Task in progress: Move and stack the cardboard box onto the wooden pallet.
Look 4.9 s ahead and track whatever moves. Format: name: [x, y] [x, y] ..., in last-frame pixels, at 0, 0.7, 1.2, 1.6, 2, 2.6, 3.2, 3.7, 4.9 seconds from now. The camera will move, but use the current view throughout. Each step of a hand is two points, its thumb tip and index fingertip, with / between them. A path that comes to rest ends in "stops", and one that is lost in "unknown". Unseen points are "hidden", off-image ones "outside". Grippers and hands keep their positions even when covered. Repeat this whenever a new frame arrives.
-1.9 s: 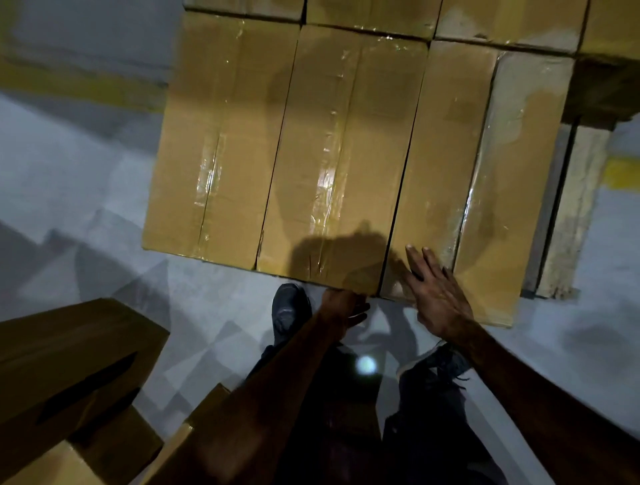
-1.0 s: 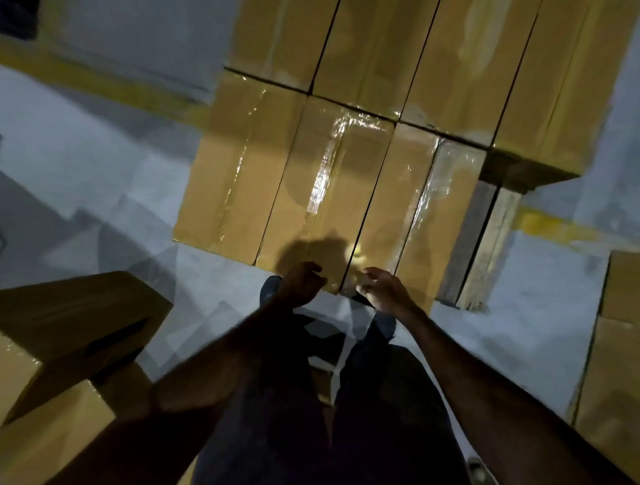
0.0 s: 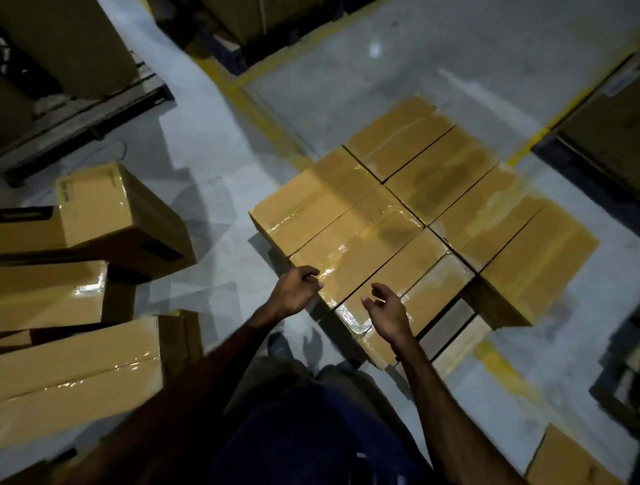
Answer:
taped Crompton cardboard box: hidden [160, 464] [160, 464] [160, 464] [160, 464] [160, 464] [157, 471] outside [349, 424]
left hand: [322, 283]/[318, 273] [243, 335]/[235, 329] [220, 419]/[211, 414] [190, 397]/[183, 393] [141, 394]/[137, 391] [169, 479]/[171, 483] [197, 474]/[203, 472] outside outside/[293, 466]
right hand: [363, 298]/[372, 285] [286, 301]/[288, 282] [262, 336]/[260, 315] [233, 333]/[232, 311] [176, 329]/[177, 308] [157, 390]/[157, 377] [187, 404]/[186, 400] [94, 471]/[116, 458] [435, 340]/[398, 307]

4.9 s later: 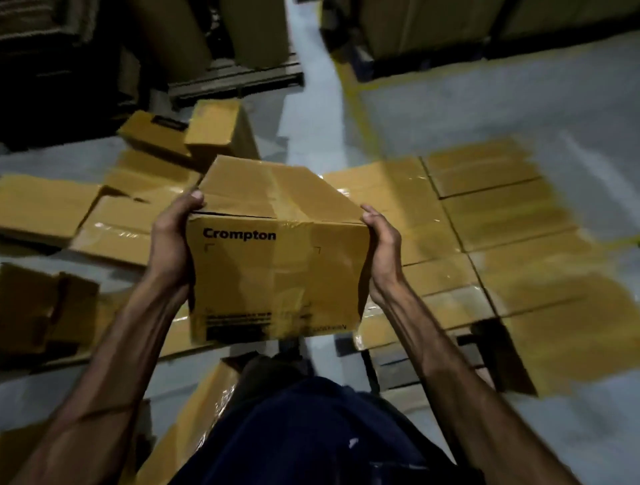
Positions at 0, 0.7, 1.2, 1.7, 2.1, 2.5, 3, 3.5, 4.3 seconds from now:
taped Crompton cardboard box: [278, 245] [444, 330] [421, 400] [449, 465] [460, 447] [450, 416] [432, 396] [432, 395] [442, 380]
left hand: [203, 192]/[224, 197] [443, 247]/[460, 256] [444, 324]/[446, 335] [479, 393]/[498, 404] [463, 384]/[476, 377] [398, 376]/[424, 368] [384, 372]/[394, 365] [420, 374]/[425, 361] [426, 363]/[430, 352]
right hand: [364, 212]/[358, 204] [545, 386]/[541, 375] outside/[471, 478] outside outside outside [397, 452]/[411, 450] [433, 427]/[446, 426] [443, 419]/[458, 411]

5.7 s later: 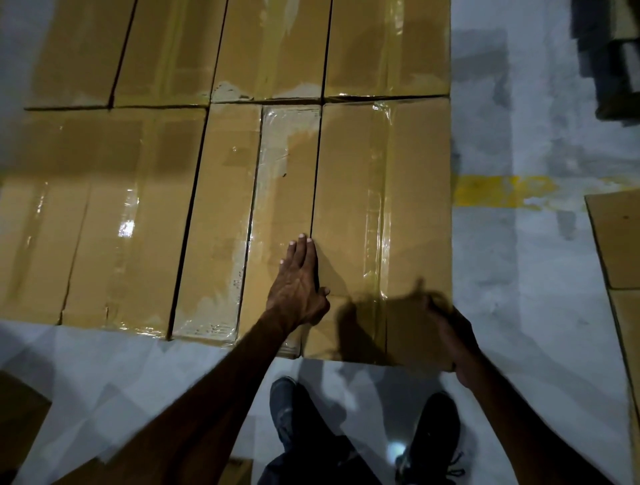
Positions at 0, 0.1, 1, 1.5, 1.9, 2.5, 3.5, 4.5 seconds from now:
left hand: [331, 288]/[307, 239] [330, 288]/[307, 239] [281, 367]/[267, 359] [308, 353]/[307, 351] [284, 330]/[265, 322] [324, 228]/[305, 190] [328, 270]/[307, 236] [328, 311]/[304, 270]
right hand: [421, 293]/[429, 302] [424, 295]/[430, 301] [418, 351]/[421, 347] [423, 349]/[427, 342] [413, 320]/[437, 299] [424, 223]/[437, 207] [431, 276]/[440, 275] [429, 314]/[436, 303]

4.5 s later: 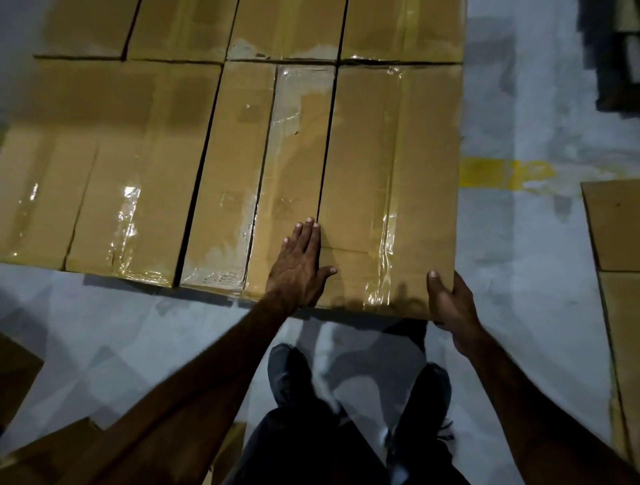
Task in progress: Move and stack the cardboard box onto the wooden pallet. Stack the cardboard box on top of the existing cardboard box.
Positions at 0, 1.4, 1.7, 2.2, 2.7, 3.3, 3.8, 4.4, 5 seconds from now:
taped Crompton cardboard box: [16, 378] [16, 378] [16, 378] [16, 378] [16, 378] [16, 378] [16, 378] [16, 378] outside

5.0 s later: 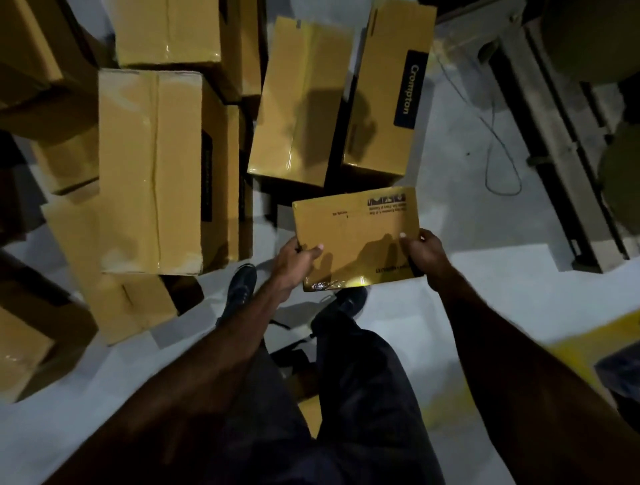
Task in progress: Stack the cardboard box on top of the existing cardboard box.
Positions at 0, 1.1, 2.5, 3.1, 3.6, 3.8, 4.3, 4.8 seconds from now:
taped Crompton cardboard box: [357, 238] [447, 415] outside outside outside outside outside outside
left hand: [321, 246]/[318, 240] [339, 459]/[395, 380] outside outside outside outside outside outside
right hand: [399, 228]/[408, 232] outside outside outside outside outside outside outside

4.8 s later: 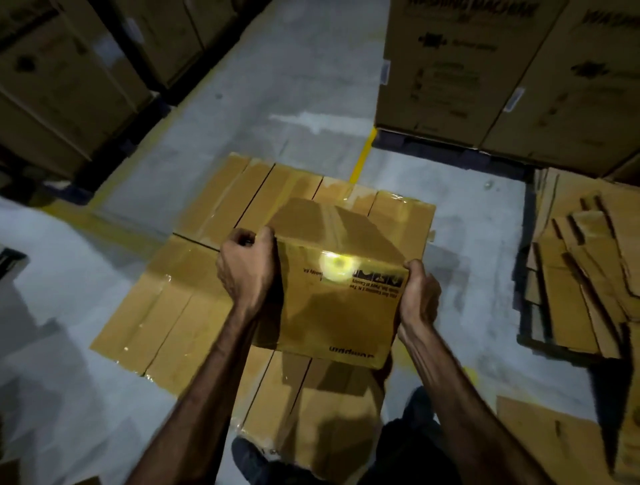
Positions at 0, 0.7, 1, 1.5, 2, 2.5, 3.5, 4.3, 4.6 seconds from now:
taped Crompton cardboard box: [335, 283] [375, 225] [383, 225] [390, 227] [392, 231] stops
left hand: [265, 229]/[263, 241] [317, 231]/[320, 222] [328, 257]/[338, 240] [337, 269]/[347, 251] [337, 272]/[344, 254] [340, 267]/[339, 261] [338, 270]/[336, 263] stops
right hand: [412, 259]/[401, 282] [420, 274]/[429, 284] [419, 270]/[420, 263] [418, 289]/[423, 269] [416, 292]/[418, 275] [417, 292]/[419, 286] [415, 297]/[418, 290] [416, 299]/[422, 294] [416, 299]/[421, 296]

